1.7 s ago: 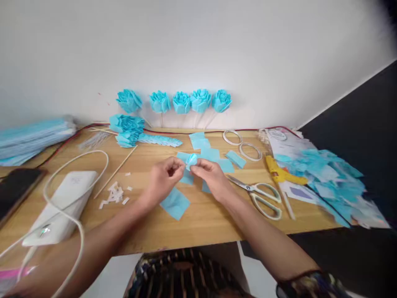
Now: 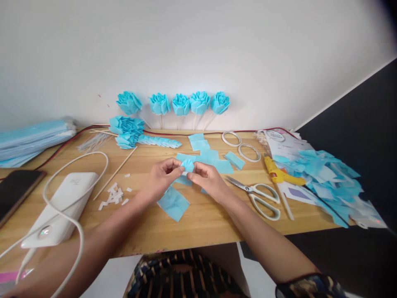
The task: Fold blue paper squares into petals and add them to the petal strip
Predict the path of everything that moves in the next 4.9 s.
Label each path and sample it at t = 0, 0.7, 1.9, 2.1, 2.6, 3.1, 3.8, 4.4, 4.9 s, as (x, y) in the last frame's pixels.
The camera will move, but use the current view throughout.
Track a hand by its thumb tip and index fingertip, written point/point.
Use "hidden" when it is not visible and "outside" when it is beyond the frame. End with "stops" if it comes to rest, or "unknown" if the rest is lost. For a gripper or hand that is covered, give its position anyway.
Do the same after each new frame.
folded blue paper petal: (188, 166) (186, 163) (193, 171) (194, 173) (197, 186) (199, 208) stops
white tape roll: (249, 153) (249, 153) (249, 153) (249, 153) (249, 153) (251, 152) (240, 154) (225, 152) (227, 155)
white-handled scissors: (254, 193) (254, 193) (254, 193) (254, 193) (254, 193) (254, 193) (255, 196) (277, 203) (257, 206)
left hand: (187, 168)/(184, 172) (183, 165)/(179, 170) (192, 175)/(190, 177) (194, 176)/(190, 179) (195, 184)/(191, 190) (205, 193)/(204, 193) (234, 163)/(230, 168) (219, 161)/(219, 168) (222, 165)/(220, 171)
right hand: (186, 174)/(196, 178) (247, 152)/(241, 148) (220, 179)/(212, 168) (202, 172)/(196, 157) (256, 167)/(249, 158) (256, 160)/(255, 162) (271, 192)/(264, 183) (291, 212)/(260, 184) (312, 220)/(244, 202)

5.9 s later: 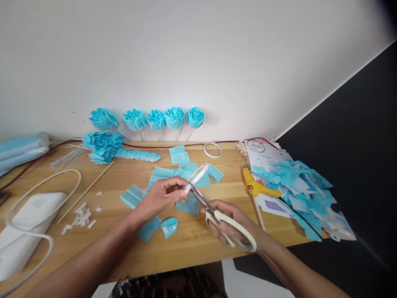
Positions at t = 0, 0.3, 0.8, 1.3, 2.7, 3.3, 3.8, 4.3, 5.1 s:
white tape roll: (197, 177) (197, 176) (202, 182) (201, 209) (208, 187) (196, 167) (197, 190) (201, 198) (205, 158)
white-handled scissors: (216, 218) (218, 216) (221, 221) (229, 235) (228, 241) (214, 279) (230, 233) (225, 233) (220, 261)
left hand: (191, 193)/(190, 193) (190, 191)/(190, 193) (192, 191)/(192, 196) (197, 184)/(201, 208) (212, 186)/(208, 195) (203, 162)/(200, 172) (202, 185)/(200, 195) (209, 195)/(203, 205) (209, 159)/(204, 169)
right hand: (220, 227)/(203, 214) (218, 225)/(205, 215) (215, 227)/(211, 212) (221, 244)/(218, 229) (224, 247)/(220, 231) outside/(207, 262) (222, 234)/(209, 231) (239, 250)/(207, 233) (223, 297)/(214, 264)

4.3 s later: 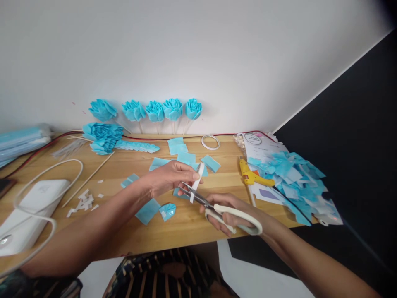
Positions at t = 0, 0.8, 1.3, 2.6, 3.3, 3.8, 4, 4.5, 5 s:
folded blue paper petal: (167, 212) (167, 212) (167, 212) (167, 212) (167, 212) (167, 212) (167, 212) (168, 198) (158, 179)
white tape roll: (197, 182) (200, 148) (218, 151) (215, 150) stops
white-handled scissors: (218, 210) (212, 236) (245, 201) (238, 180) (232, 179) stops
small white piece of tape: hidden hidden (233, 177) (178, 180) (168, 199) (174, 196) (173, 189) (172, 170) (168, 149)
left hand: (204, 178)/(198, 188) (206, 147)/(201, 157) (222, 143)/(220, 149) (177, 182)/(173, 188) (168, 202)/(165, 205) (152, 185)/(158, 182) (156, 187)/(161, 183) (159, 188)/(164, 190) (156, 179)/(154, 185)
right hand: (229, 222)/(202, 214) (215, 266)/(208, 240) (250, 202)/(227, 195) (236, 186)/(241, 171) (172, 199)/(172, 200) (180, 199)/(175, 196) (173, 204)/(165, 194) (178, 194)/(170, 173) (166, 176)/(166, 151)

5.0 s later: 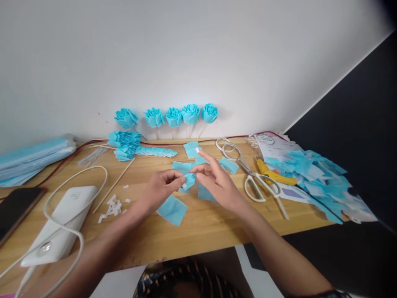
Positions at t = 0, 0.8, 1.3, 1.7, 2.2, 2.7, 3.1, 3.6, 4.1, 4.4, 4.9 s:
folded blue paper petal: (189, 180) (184, 175) (184, 176) (186, 173) (186, 175) (185, 177) (183, 177) (182, 179) (183, 179) (183, 178) (184, 174)
small white piece of tape: (197, 150) (184, 152) (183, 154) (190, 150) (187, 152) hidden hidden hidden hidden hidden hidden
left hand: (188, 180)/(185, 186) (182, 177)/(179, 183) (182, 176)/(179, 183) (182, 176)/(181, 183) (183, 180)/(176, 189) (182, 181)/(175, 188) (182, 181)/(175, 188) (181, 184)/(176, 189) (182, 187)/(180, 190) (182, 186)/(181, 189) (182, 180)/(183, 181)
right hand: (197, 176)/(195, 152) (184, 181)/(182, 155) (183, 181)/(182, 155) (187, 175)/(189, 152) (188, 178)/(186, 154) (198, 170)/(196, 173) (190, 180)/(190, 185) (189, 179)/(191, 184) (188, 180)/(190, 184) (188, 179)/(191, 185) (191, 174)/(190, 179)

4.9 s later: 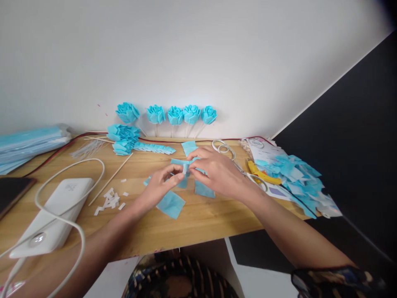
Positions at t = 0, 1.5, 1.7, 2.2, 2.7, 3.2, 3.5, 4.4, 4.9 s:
folded blue paper petal: (185, 169) (179, 167) (180, 167) (180, 164) (179, 171) (182, 166) (183, 165) (180, 162) (179, 164)
left hand: (185, 174)/(184, 176) (181, 171)/(178, 174) (182, 171)/(181, 173) (175, 165)/(178, 171) (179, 167)/(178, 170) (178, 168)/(174, 172) (178, 166)/(176, 169) (176, 165)/(174, 168) (178, 169)/(174, 172)
right hand: (193, 169)/(191, 174) (184, 170)/(177, 151) (184, 170)/(177, 152) (185, 165)/(178, 148) (183, 175)/(173, 155) (185, 167)/(180, 148) (183, 168)/(179, 149) (180, 167)/(179, 149) (179, 169)/(176, 152)

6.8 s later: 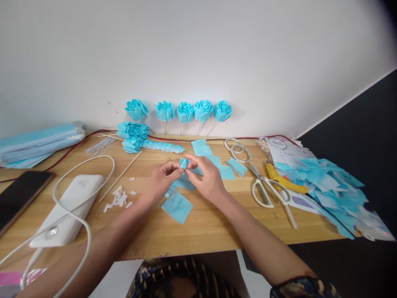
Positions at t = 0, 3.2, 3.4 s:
right hand: (189, 169)/(183, 156) (154, 149)/(137, 128) (195, 152)/(191, 135)

